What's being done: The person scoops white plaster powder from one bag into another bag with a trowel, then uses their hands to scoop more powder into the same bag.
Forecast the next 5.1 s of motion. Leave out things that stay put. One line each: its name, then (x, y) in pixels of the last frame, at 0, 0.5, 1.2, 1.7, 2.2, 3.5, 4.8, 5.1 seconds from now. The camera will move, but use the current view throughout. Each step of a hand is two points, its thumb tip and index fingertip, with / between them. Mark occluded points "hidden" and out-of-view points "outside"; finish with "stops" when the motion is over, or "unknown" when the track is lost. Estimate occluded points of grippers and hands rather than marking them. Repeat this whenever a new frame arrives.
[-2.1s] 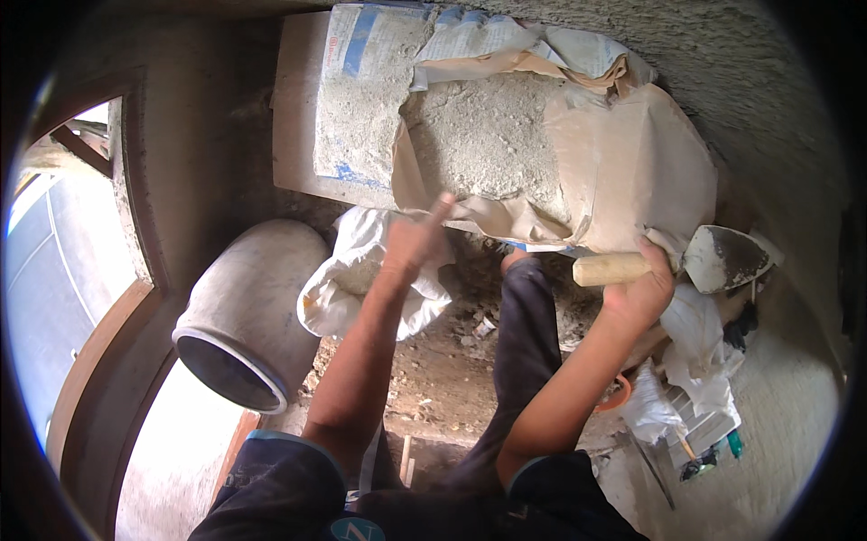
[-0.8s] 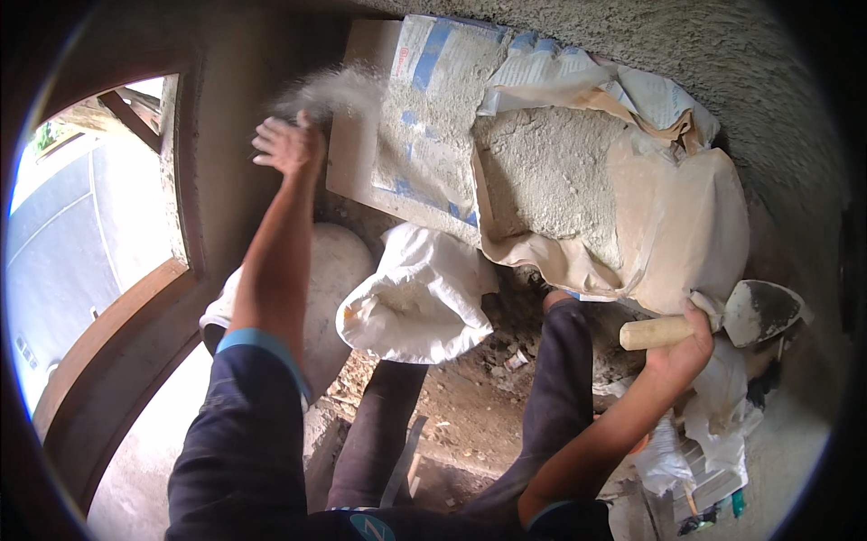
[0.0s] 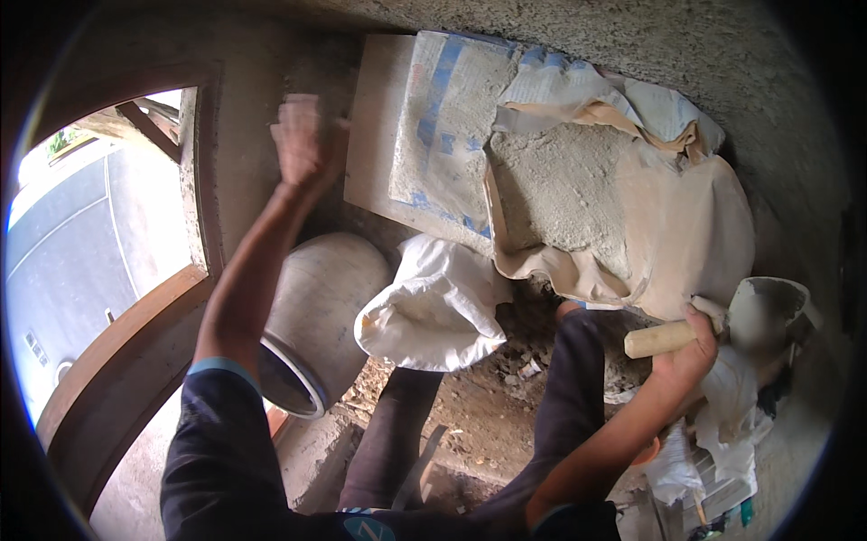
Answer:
metal trowel with wooden handle: (727, 322) (721, 320) (714, 327) (713, 328) (709, 322) (744, 294) (586, 261) (610, 210)
left hand: (351, 127)/(323, 96) (301, 192)/(290, 202) (335, 132)/(309, 135) (361, 121)/(327, 123) (525, 237)/(500, 250) (511, 255)/(495, 229) (291, 315)/(277, 302) (282, 308)/(268, 300)
right hand: (693, 310)/(700, 299) (692, 314)/(699, 303) (688, 313)/(698, 302) (689, 313)/(698, 300) (686, 308)/(694, 299) (695, 276)/(711, 268) (568, 302)/(584, 294) (597, 242)/(610, 240)

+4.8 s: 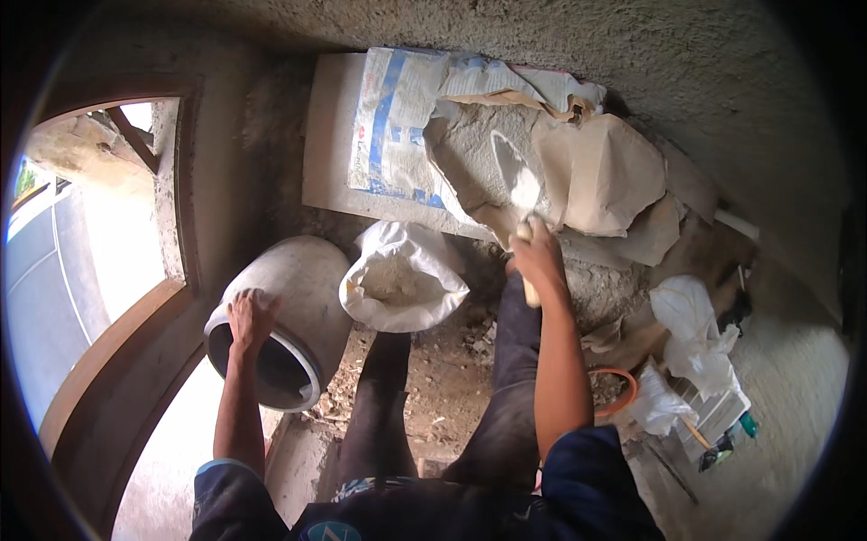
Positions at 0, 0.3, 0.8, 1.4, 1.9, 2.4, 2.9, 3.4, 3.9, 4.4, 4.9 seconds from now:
metal trowel with wooden handle: (523, 203) (535, 168) (519, 174) (489, 155) (494, 172) (514, 188) (455, 294) (408, 293) (543, 182) (528, 160) (511, 141)
left hand: (276, 301)/(261, 292) (268, 295)/(251, 293) (262, 289)/(255, 295) (260, 289)/(255, 297) (262, 288)/(256, 295) (330, 276)/(300, 257) (367, 257)/(364, 252) (356, 289)/(349, 275) (297, 307)/(287, 301) stops
right hand: (516, 235)/(527, 230) (529, 193)/(540, 193) (506, 182)/(509, 191) (485, 167)/(488, 177) (497, 175)/(494, 187) (528, 197)/(525, 208) (478, 305)/(483, 304) (416, 327)/(419, 307) (536, 217)/(547, 208) (524, 177)/(532, 181) (505, 151)/(513, 158)

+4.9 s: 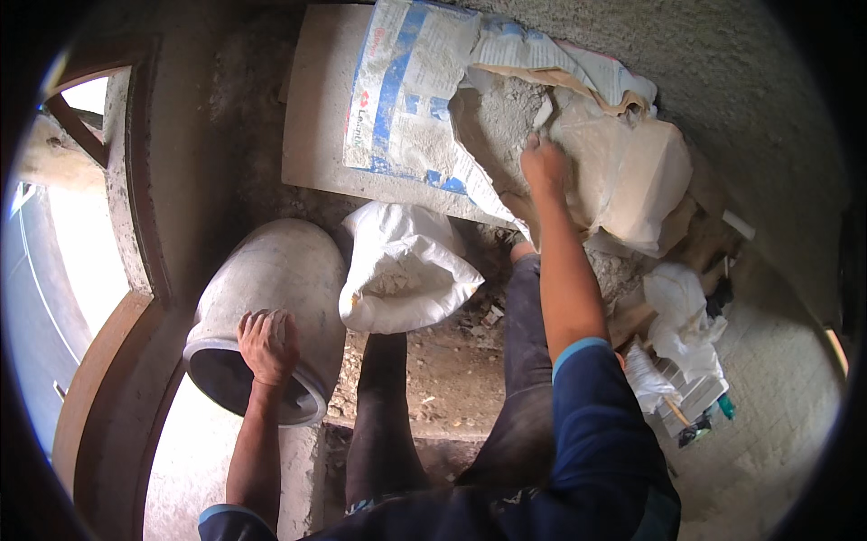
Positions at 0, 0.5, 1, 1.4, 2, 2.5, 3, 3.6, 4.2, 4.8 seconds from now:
metal trowel with wooden handle: (540, 122) (512, 123) (506, 142) (546, 154) (546, 215) (457, 304) (428, 308) (567, 160) (522, 155) (493, 152)
right hand: (535, 132)/(539, 140) (509, 128)/(511, 135) (517, 146)/(510, 159) (554, 173)/(547, 183) (562, 246)/(558, 242) (475, 319)/(482, 313) (431, 327)/(438, 323) (569, 195)/(574, 186) (522, 165)/(523, 172) (499, 159)/(499, 164)

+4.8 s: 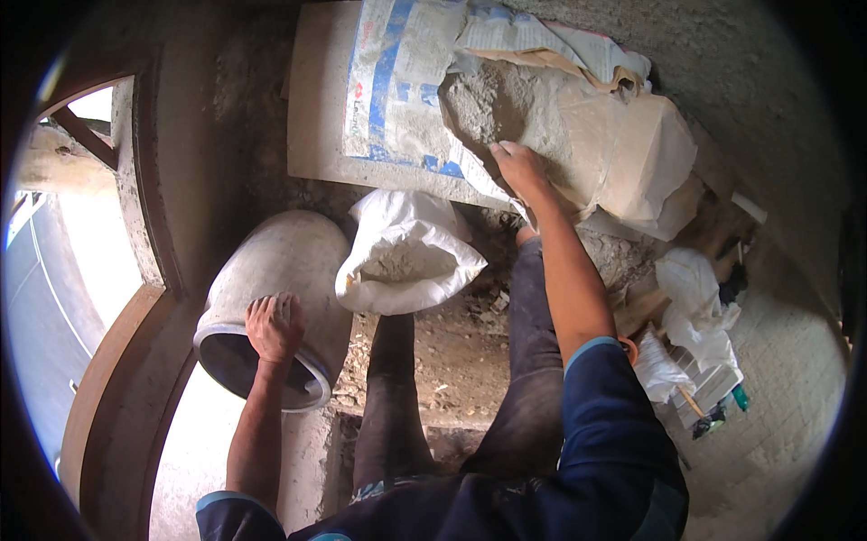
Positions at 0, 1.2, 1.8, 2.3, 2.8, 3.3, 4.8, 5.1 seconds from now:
metal trowel with wooden handle: (490, 135) (546, 160) (482, 288) (422, 300) (500, 316) (472, 221) (506, 260) (474, 230)
left hand: (291, 298)/(288, 299) (291, 295)/(288, 299) (295, 295)/(290, 297) (298, 294)/(293, 295) (364, 283)/(336, 257) (367, 286)/(363, 279) (379, 265)/(355, 225) (373, 239)/(373, 229)
right hand: (496, 142)/(498, 147) (558, 180)/(553, 178) (515, 305)/(517, 294) (405, 289)/(410, 296) (499, 357)/(507, 335) (453, 255)/(468, 243) (488, 296)/(501, 287) (465, 276)/(475, 259)

